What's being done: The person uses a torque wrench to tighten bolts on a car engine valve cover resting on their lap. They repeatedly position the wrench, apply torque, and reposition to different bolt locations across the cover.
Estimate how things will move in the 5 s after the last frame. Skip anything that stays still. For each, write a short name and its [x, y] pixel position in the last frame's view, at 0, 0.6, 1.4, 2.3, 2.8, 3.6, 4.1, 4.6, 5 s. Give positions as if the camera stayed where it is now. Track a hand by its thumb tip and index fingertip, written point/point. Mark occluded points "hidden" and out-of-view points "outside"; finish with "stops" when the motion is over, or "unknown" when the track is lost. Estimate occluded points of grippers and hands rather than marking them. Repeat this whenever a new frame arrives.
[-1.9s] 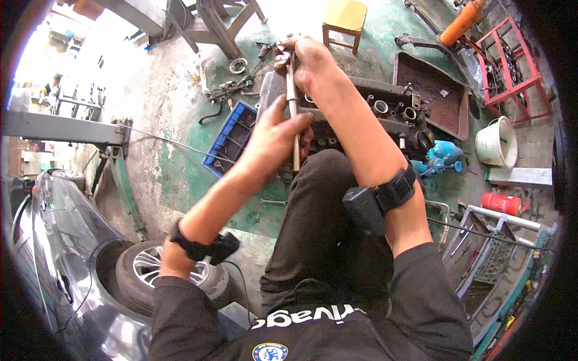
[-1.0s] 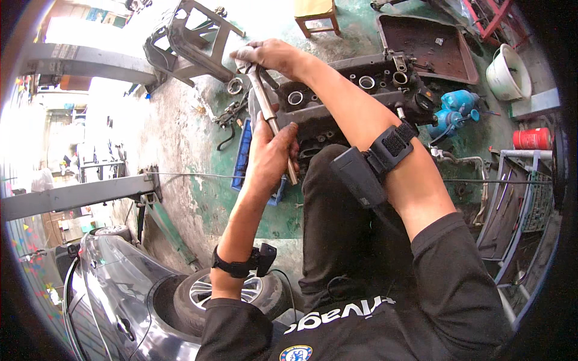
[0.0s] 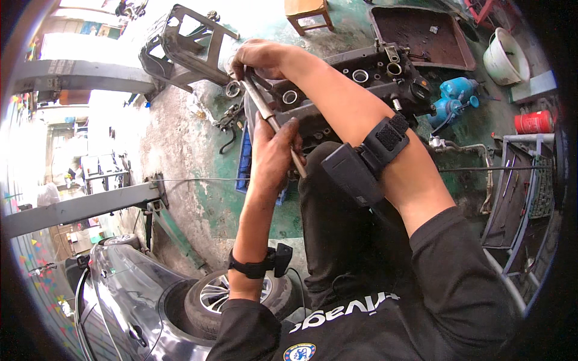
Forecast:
long steel ratchet torque wrench: [269, 116] [228, 121] [237, 119] [235, 133] [267, 117] [283, 108] [293, 101] [268, 90] [261, 68]
steel extension bar with socket: [262, 83] [265, 84] [267, 84] [264, 85] [262, 85] hidden hidden [250, 83] [249, 82]
left hand: [297, 119]/[277, 104] [242, 138]/[226, 127] [241, 132]/[236, 150] [254, 147]/[253, 164] [274, 120]/[290, 132] [297, 110]/[297, 115] [281, 120]/[283, 110] [250, 77]/[255, 76] [241, 72]/[233, 59]
right hand: [236, 71]/[235, 78] [229, 62]/[222, 65] [232, 61]/[229, 62] [211, 88]/[218, 85] [218, 72]/[215, 78] [218, 80]/[232, 67] [243, 67]/[248, 66] [230, 60]/[233, 64] outside

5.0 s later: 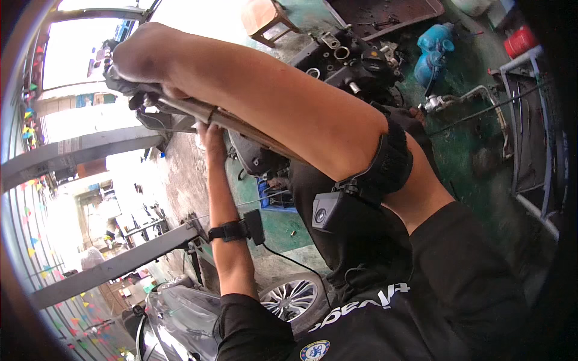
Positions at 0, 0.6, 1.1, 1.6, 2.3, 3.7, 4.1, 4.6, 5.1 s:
long steel ratchet torque wrench: [210, 115] [258, 97] [275, 87] [262, 78] [241, 65] [257, 107] [260, 86] [222, 90] [267, 94]
steel extension bar with socket: [224, 118] [221, 118] [225, 118] [224, 120] [229, 113] [224, 113] [226, 106] [230, 99] [235, 100]
left hand: [214, 112]/[205, 103] [214, 110]/[204, 113] [224, 110]/[211, 109] [210, 117]/[207, 122] [213, 104]/[212, 96] [231, 103]/[225, 99] [233, 97]/[228, 96] [241, 85]/[249, 90] [239, 86]/[246, 87]
right hand: [120, 73]/[125, 74] [191, 52]/[190, 54] [213, 39]/[207, 40] [227, 38]/[227, 44] [223, 34]/[224, 43] [205, 100]/[205, 101] [206, 97]/[212, 90] [208, 92]/[201, 89] [213, 98]/[219, 78]

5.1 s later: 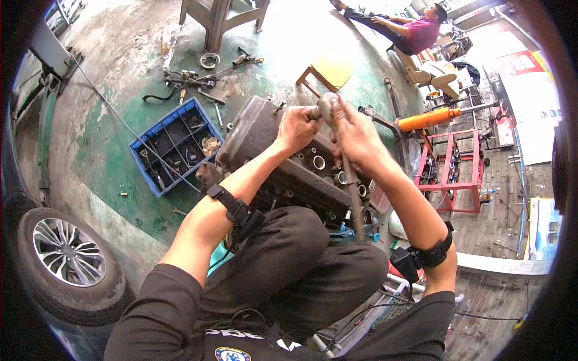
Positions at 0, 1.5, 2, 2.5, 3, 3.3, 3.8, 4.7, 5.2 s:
long steel ratchet torque wrench: [348, 167] [357, 155] [359, 115] [360, 110] [355, 97] [339, 119] [354, 97] [335, 108] [336, 100]
steel extension bar with socket: [312, 115] [299, 123] [293, 122] [295, 119] [296, 120] [290, 121] [292, 124] [292, 115] [293, 119]
left hand: [325, 115]/[318, 117] [291, 137]/[284, 123] [286, 137]/[281, 122] stops
right hand: [332, 106]/[339, 98] [319, 135]/[334, 98] [332, 115]/[319, 93] [328, 113]/[317, 91] [328, 104]/[320, 94] [317, 121]/[318, 101] [324, 108]/[320, 97] [314, 105]/[316, 102] [320, 114]/[321, 110]

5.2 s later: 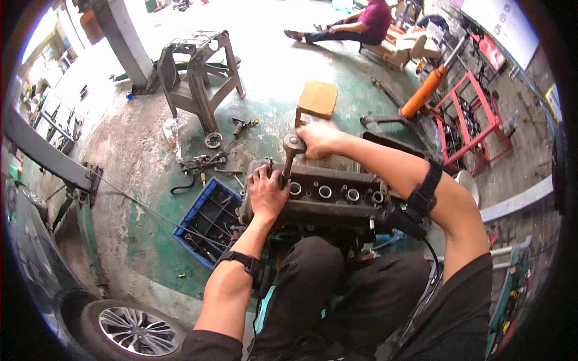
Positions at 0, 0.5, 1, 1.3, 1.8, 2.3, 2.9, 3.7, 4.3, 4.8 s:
long steel ratchet torque wrench: [312, 135] [343, 162] [328, 132] [320, 136] [342, 159] [323, 142] [342, 166] [341, 164] [319, 141] [339, 183]
right hand: [303, 154]/[305, 149] [306, 147]/[308, 144] [307, 142]/[303, 135] [309, 143]/[302, 135] [309, 154]/[305, 148] [310, 152]/[304, 143] [304, 153]/[305, 143] [304, 153]/[305, 146] [302, 156]/[297, 144] [290, 155]/[304, 144]

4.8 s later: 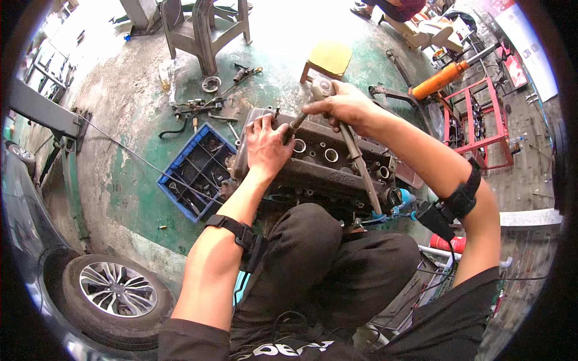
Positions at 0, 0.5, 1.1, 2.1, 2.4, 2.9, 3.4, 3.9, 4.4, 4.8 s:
long steel ratchet torque wrench: [352, 149] [360, 98] [338, 103] [354, 146] [355, 97] [361, 113] [371, 121] [396, 199] [415, 248] [389, 237]
steel extension bar with socket: [299, 121] [298, 121] [294, 119] [298, 118] [297, 124] [293, 126] [300, 124] [339, 170] [405, 181] [402, 172]
left hand: [291, 138]/[287, 125] [290, 139]/[284, 126] [290, 141]/[282, 128] [291, 142]/[285, 126] [291, 141]/[285, 128] [289, 140]/[284, 126] [290, 140]/[288, 127] [292, 134]/[286, 130] [287, 131]/[279, 126] [274, 130]/[272, 124]
right hand: [303, 107]/[318, 98] [336, 106]/[302, 85] [313, 108]/[307, 93] [315, 112]/[320, 97] [308, 123]/[312, 97] [305, 116]/[310, 97] [310, 121]/[324, 104] [365, 181]/[380, 172] [431, 199]/[435, 202] [415, 185]/[417, 192]

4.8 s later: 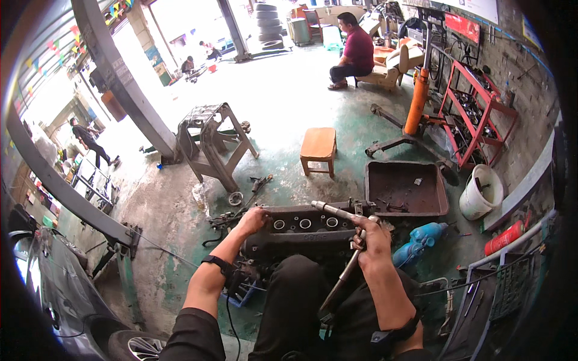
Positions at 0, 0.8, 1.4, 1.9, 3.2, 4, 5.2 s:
long steel ratchet torque wrench: [350, 266] [343, 270] [344, 269] [343, 270] [335, 273] [327, 275] [392, 260]
steel extension bar with socket: [338, 212] [327, 219] [329, 222] [331, 223] [323, 226] [323, 225] [369, 214]
right hand: [356, 217]/[363, 221] [345, 226]/[356, 229] [343, 227]/[354, 229] [341, 226]/[351, 227] [328, 229]/[340, 228] [325, 225]/[333, 225] [386, 211]/[388, 214]

